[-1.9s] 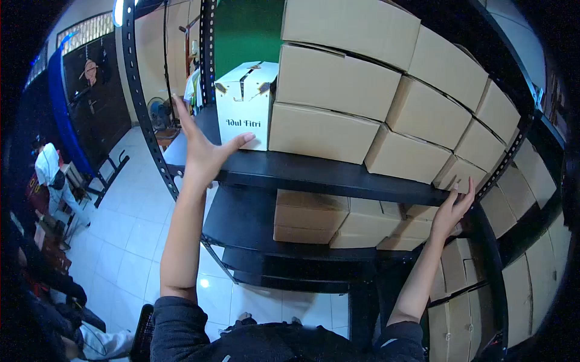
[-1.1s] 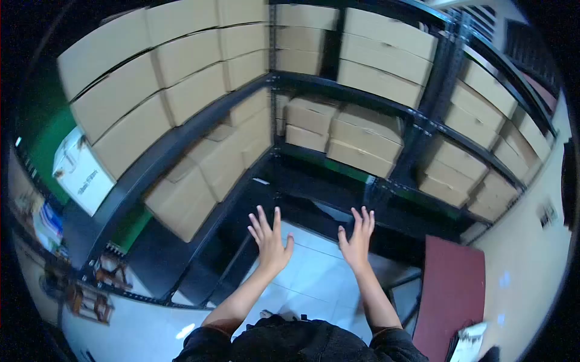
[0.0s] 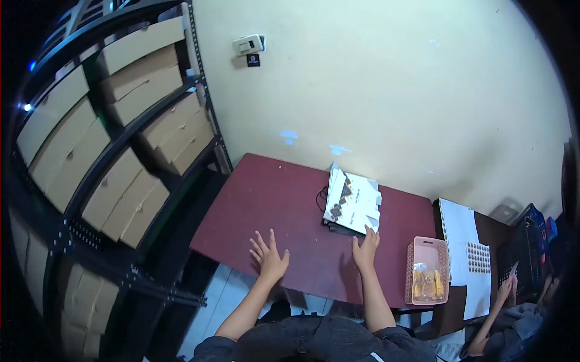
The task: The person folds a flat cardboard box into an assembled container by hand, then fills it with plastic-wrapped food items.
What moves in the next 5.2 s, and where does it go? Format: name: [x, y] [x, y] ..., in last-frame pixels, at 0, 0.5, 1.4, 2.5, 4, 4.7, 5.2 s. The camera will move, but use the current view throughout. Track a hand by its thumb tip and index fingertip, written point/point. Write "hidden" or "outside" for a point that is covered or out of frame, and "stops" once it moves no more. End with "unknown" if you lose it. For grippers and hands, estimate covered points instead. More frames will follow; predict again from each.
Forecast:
white patterned cardboard gift box: [353, 200] [353, 200] [358, 207] [339, 212] [334, 229] [346, 231] [319, 242]
right hand: [355, 239]/[367, 227] [361, 242]/[358, 244] [380, 220]/[384, 217] [383, 204]/[384, 197] [340, 225]/[338, 222] [369, 237]/[384, 230] [338, 249]/[341, 249]

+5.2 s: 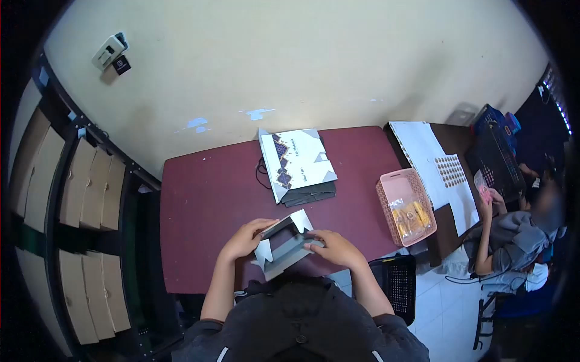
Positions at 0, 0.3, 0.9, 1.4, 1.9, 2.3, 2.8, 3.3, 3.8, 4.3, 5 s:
white patterned cardboard gift box: [285, 245] [284, 245] [277, 248] [287, 244] [300, 234] [304, 219] [288, 223] [283, 227] [284, 227] [285, 225] [290, 229]
left hand: [262, 236]/[279, 222] [268, 236]/[277, 226] [272, 229]/[279, 230] [236, 230]/[244, 233] [296, 247]/[289, 224] [306, 243]/[301, 216] [290, 237]/[286, 221] [293, 250]/[287, 229] [297, 252]/[294, 227] unknown
right hand: [308, 246]/[311, 239] [308, 240]/[311, 232] [306, 247]/[303, 230] [319, 241]/[320, 232] [320, 250]/[327, 224] [322, 243]/[342, 212] [306, 242]/[323, 216] [297, 252]/[312, 221] [297, 253]/[293, 234] [301, 246]/[299, 231] [313, 238]/[314, 225]

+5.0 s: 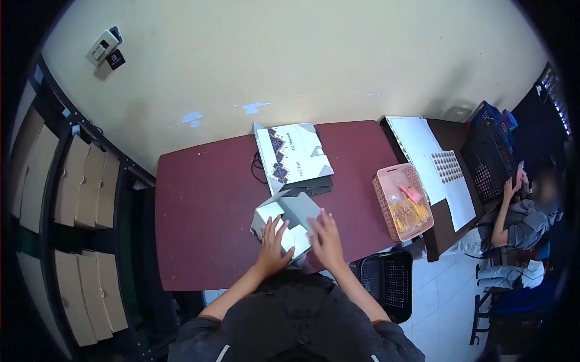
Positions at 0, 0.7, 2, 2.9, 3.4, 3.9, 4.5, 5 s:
white patterned cardboard gift box: [287, 224] [290, 235] [283, 233] [289, 240] [288, 238] [290, 238] [290, 238] [290, 210]
left hand: [294, 248]/[287, 222] [279, 247]/[268, 223] [269, 227]/[260, 211] [279, 232]/[276, 216] [275, 230]/[273, 219] [276, 230]/[274, 219] [275, 230]/[274, 219] [255, 212]/[266, 197]
right hand: [311, 233]/[311, 220] [291, 197]/[284, 193] [303, 229]/[288, 218] [293, 229]/[289, 206] [292, 237]/[311, 203] [289, 237]/[315, 213] [292, 237]/[306, 216] [353, 203]/[322, 194]

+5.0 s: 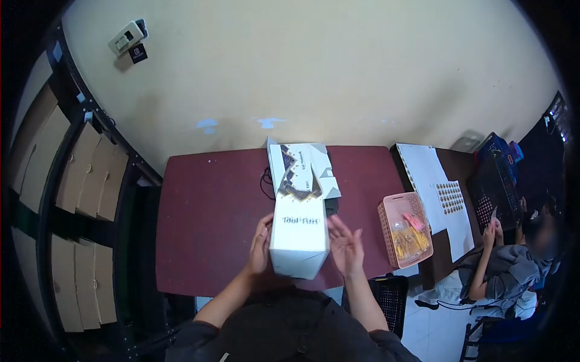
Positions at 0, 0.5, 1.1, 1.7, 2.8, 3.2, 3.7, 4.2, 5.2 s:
white patterned cardboard gift box: [299, 231] [298, 230] [309, 224] [303, 241] [314, 258] [320, 266] [328, 242] [342, 241] [338, 238]
left hand: [265, 229]/[277, 215] [295, 252]/[281, 229] [285, 251]/[281, 234] [292, 251]/[284, 231] [296, 261]/[296, 252] [294, 262]/[302, 252] [322, 249]/[332, 240] [332, 248]/[338, 235] [328, 258]/[327, 223]
right hand: [360, 230]/[332, 218] [314, 246]/[317, 222] [312, 245]/[317, 233] [294, 257]/[299, 256] [310, 273]/[315, 280] [318, 258]/[326, 257] [349, 245]/[358, 230] [363, 245]/[365, 226] [357, 231]/[362, 216]

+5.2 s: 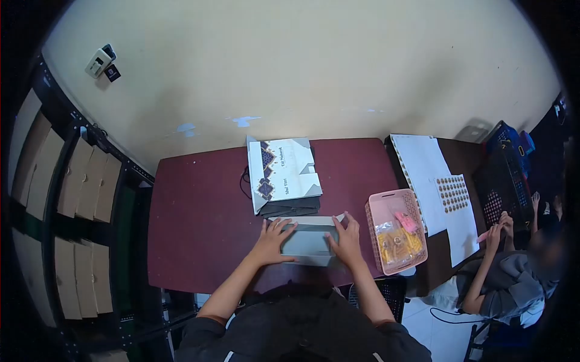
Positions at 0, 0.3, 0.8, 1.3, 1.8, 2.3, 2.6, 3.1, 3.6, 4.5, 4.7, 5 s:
white patterned cardboard gift box: [306, 242] [305, 241] [305, 242] [306, 242] [306, 243] [300, 252] [295, 242] stops
clear bag of brown snacks: [399, 244] [399, 244] [399, 244] [399, 244] [399, 244] [399, 244] [399, 244] [395, 250] [396, 247] [334, 238] [316, 240] [315, 236]
left hand: [297, 262]/[296, 225] [289, 260]/[299, 223] [288, 261]/[289, 220] [273, 231]/[278, 220] [274, 234]/[277, 224] [277, 238]/[270, 226] [303, 231]/[300, 214] [390, 259]/[392, 254] [392, 253]/[384, 253] [332, 239]/[333, 233] [308, 238]/[313, 236] [311, 237]/[310, 233]
right hand: [330, 234]/[336, 218] [324, 260]/[323, 221] [330, 259]/[323, 226] [331, 231]/[336, 217] [327, 233]/[338, 217] [320, 233]/[327, 217] [359, 233]/[367, 219] [404, 260]/[413, 253] [394, 260]/[409, 255] [340, 241]/[334, 235] [324, 240]/[315, 235] [318, 238]/[313, 234]

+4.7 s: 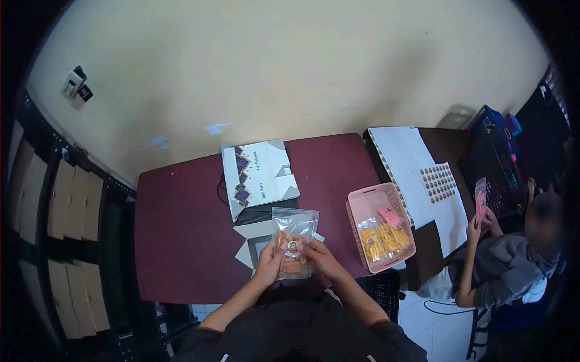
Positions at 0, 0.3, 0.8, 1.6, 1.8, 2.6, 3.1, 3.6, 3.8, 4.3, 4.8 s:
clear bag of brown snacks: [294, 244] [291, 242] [295, 240] [296, 243] [293, 246] [291, 265] [305, 256] [305, 271] [310, 267] [309, 244] [277, 258]
left hand: [282, 244]/[288, 241] [285, 243]/[284, 239] [277, 242]/[284, 241] [287, 250]/[283, 243] [279, 251]/[283, 243] [275, 250]/[278, 241] [304, 271]/[300, 247] [284, 261]/[299, 252] [287, 255]/[301, 246] [299, 243]/[295, 241] [272, 255]/[274, 251]
right hand: [299, 246]/[290, 240] [292, 243]/[288, 240] [290, 251]/[293, 236] [304, 246]/[295, 241] [303, 249]/[296, 239] [314, 257]/[306, 252] [302, 255]/[307, 242] [312, 250]/[308, 247] [320, 243]/[313, 243] [329, 231]/[331, 217] [280, 256]/[282, 239]

